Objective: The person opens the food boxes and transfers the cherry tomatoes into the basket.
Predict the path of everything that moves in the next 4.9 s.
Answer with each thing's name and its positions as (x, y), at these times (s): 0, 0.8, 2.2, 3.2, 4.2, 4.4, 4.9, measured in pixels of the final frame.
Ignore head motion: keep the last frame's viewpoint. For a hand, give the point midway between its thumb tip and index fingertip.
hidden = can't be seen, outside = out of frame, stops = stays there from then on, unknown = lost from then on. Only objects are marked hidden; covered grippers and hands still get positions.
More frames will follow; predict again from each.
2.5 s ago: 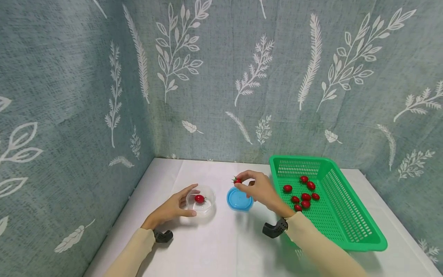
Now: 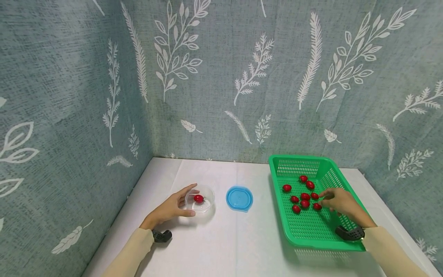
red cherry tomato: (199, 199) (199, 199) (199, 199) (199, 199) (194, 207) stops
right hand: (312, 199) (282, 184) (209, 192) (194, 201) (191, 202) (189, 205) (189, 206)

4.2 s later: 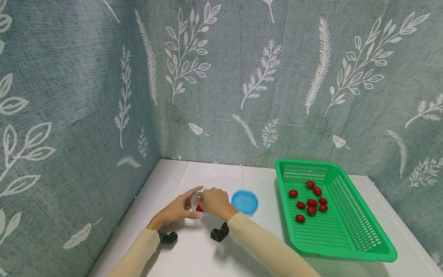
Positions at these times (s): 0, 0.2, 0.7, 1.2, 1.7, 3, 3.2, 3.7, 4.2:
red cherry tomato: (199, 209) (200, 211) (199, 208) (201, 209) (203, 205) (226, 191) (236, 190) (258, 188) (280, 194)
right hand: (197, 203) (195, 206) (194, 208) (196, 207) (198, 205) (217, 192) (227, 191) (249, 190) (271, 194)

